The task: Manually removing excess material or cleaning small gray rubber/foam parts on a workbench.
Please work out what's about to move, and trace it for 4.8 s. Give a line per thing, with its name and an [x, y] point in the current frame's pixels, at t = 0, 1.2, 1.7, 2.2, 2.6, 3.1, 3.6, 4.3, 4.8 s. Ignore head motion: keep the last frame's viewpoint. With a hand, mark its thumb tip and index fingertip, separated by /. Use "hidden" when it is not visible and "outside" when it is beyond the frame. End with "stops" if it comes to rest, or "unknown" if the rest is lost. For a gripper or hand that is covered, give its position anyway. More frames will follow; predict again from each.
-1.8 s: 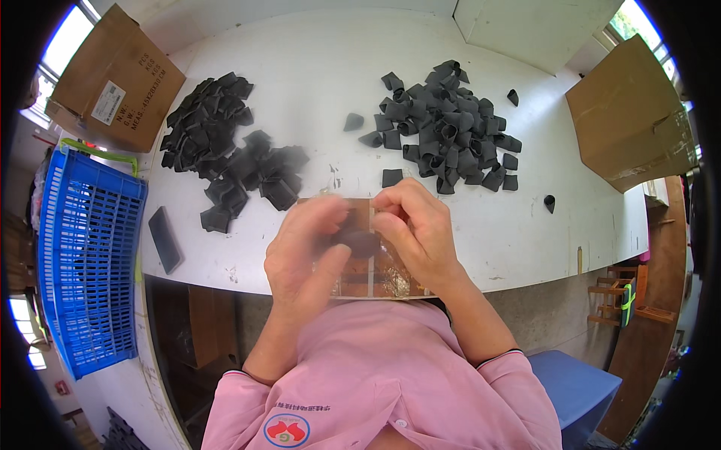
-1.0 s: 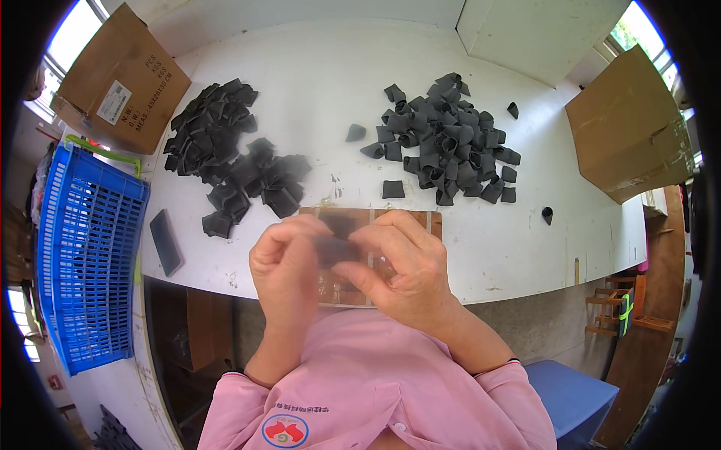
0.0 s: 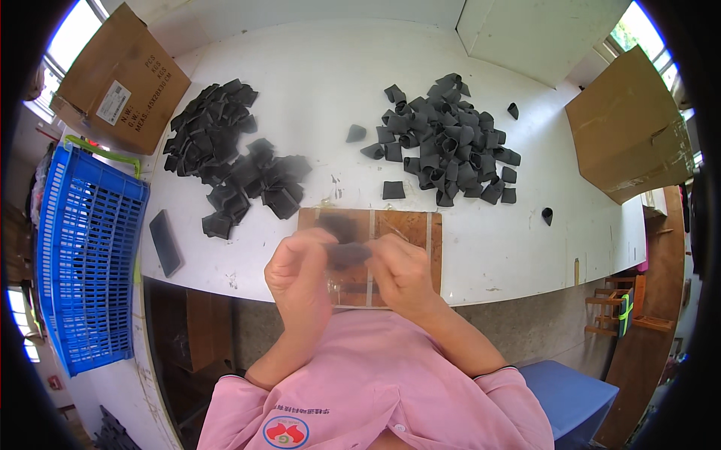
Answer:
dark gray fabric sleeve: hidden hidden hidden [329, 269] [348, 273] [352, 274] [351, 270] [340, 289] [361, 255]
left hand: [312, 248]/[322, 247] [335, 235]/[331, 217] [339, 236]/[334, 227] [302, 260]/[310, 255] [334, 281]/[331, 274] [343, 278]/[339, 275] [343, 272]/[333, 265] [314, 284]/[321, 255] [336, 248]/[329, 214]
right hand: [358, 262]/[364, 249] [366, 254]/[364, 242] [393, 252]/[385, 250] [349, 292]/[352, 278] [359, 285]/[370, 283] [353, 297]/[363, 277] [364, 268]/[365, 259] [354, 271]/[366, 279] [371, 241]/[381, 233]

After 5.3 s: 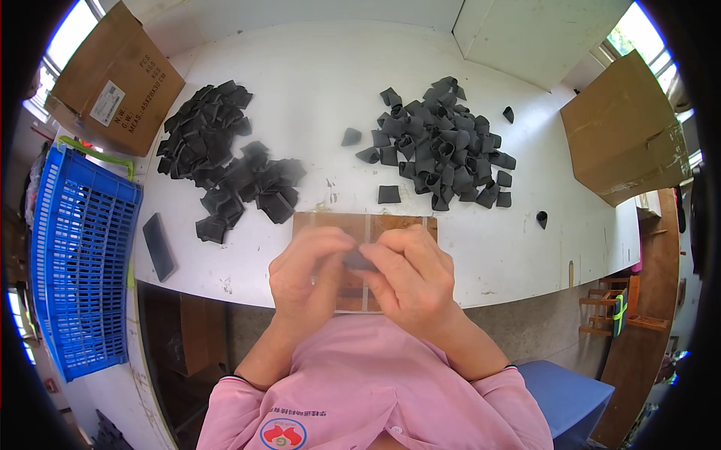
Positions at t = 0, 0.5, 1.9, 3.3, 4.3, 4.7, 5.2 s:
dark gray fabric sleeve: [359, 259] [358, 257] [329, 254] hidden hidden hidden hidden
dark gray fabric sleeve: hidden hidden hidden hidden [323, 268] [346, 275] [364, 281]
left hand: [355, 261]/[352, 246] [348, 249]/[344, 247] [306, 255]/[316, 249] [325, 236]/[316, 234] [311, 251]/[309, 247] [334, 271]/[334, 265] [342, 277]/[344, 270]
right hand: [358, 271]/[369, 248] [353, 265]/[361, 256] [355, 262]/[359, 249] [374, 270]/[378, 276] [352, 288]/[357, 285] [356, 279]/[358, 271] [376, 272]/[379, 283]

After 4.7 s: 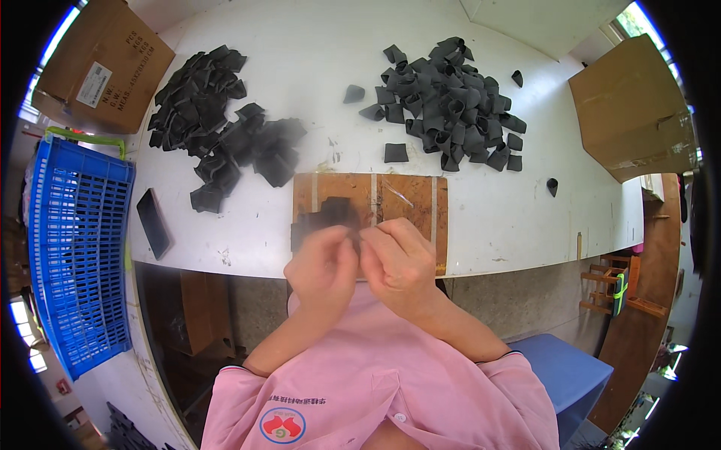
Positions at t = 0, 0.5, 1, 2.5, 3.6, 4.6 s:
dark gray fabric sleeve: [354, 238] [374, 245] [363, 230] [359, 219] [462, 81] hidden
left hand: [340, 235]/[341, 228] [349, 242]/[351, 233] [330, 218]/[348, 195] [345, 215]/[341, 191] [332, 206]/[326, 193] [345, 249]/[346, 242]
right hand: [364, 243]/[367, 234] [387, 235]/[391, 247] [370, 196]/[372, 224] [381, 228]/[385, 212] [462, 104]/[431, 120] [362, 258]/[367, 242]

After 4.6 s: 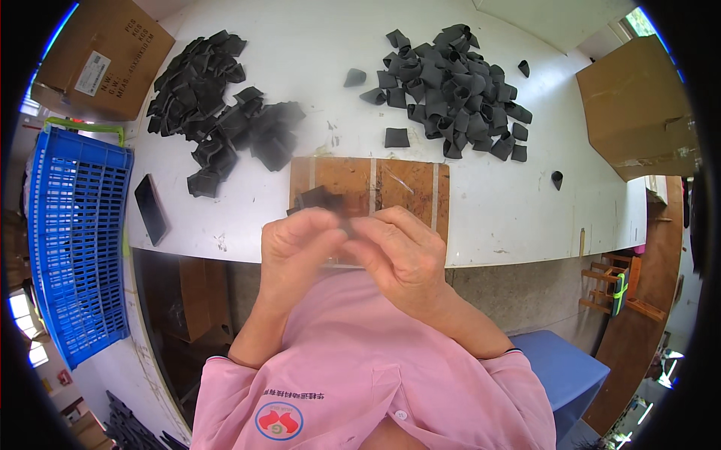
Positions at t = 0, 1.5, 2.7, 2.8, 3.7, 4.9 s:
dark gray fabric sleeve: [346, 226] [362, 231] [353, 210] [359, 211] [336, 213] [368, 234]
left hand: [339, 236]/[340, 228] [352, 238]/[348, 214] [348, 200]/[346, 170] [353, 205]/[355, 178] [314, 193]/[322, 195] [351, 247]/[350, 239]
right hand: [356, 245]/[361, 229] [374, 232]/[373, 234] [372, 206]/[382, 183] [371, 219]/[385, 188] [368, 209]/[370, 201] [391, 242]/[395, 241]

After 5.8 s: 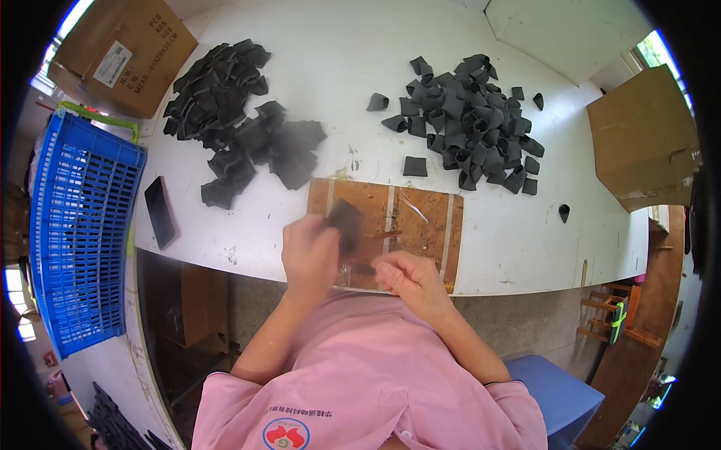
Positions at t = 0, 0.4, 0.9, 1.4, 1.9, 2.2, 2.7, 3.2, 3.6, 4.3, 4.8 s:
dark gray fabric sleeve: [344, 219] [407, 273] [395, 283] [386, 302] [389, 267] [394, 253] [391, 252] [398, 257] [386, 247] [382, 256] [385, 241]
left hand: [333, 240]/[333, 233] [359, 276]/[364, 263] [377, 286]/[376, 276] [373, 275]/[378, 272] [376, 277]/[372, 275] [388, 266]/[385, 262] [388, 261]/[388, 260] [381, 258]/[379, 263] [375, 250]/[372, 247] [356, 248]/[355, 228] [367, 232]/[369, 205]
right hand: [382, 268]/[379, 266] [410, 248]/[398, 256] [398, 269]/[396, 265] [394, 287]/[389, 290] [395, 266]/[400, 254] [399, 263]/[402, 251] [399, 259]/[404, 253] [402, 251]/[408, 248] [394, 253]/[397, 243] [395, 243]/[395, 262] [397, 214]/[397, 234]

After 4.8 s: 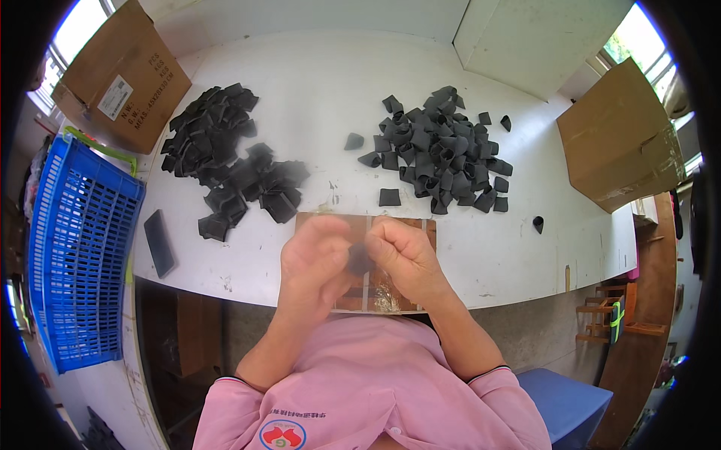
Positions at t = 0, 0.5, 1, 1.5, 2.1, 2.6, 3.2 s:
dark gray fabric sleeve: [359, 260] [359, 234] [339, 243] [391, 233] [369, 274] [362, 297] hidden
left hand: [343, 252]/[345, 231] [348, 253]/[347, 221] [310, 236]/[320, 238] [308, 260]/[309, 238] [365, 292]/[359, 286] [354, 309]/[347, 302] [329, 273]/[324, 263]
right hand: [368, 237]/[371, 255] [367, 246]/[373, 236] [359, 257]/[368, 245] [389, 256]/[393, 255] [380, 286]/[371, 300] [363, 318]/[372, 308] [468, 215]/[469, 209]

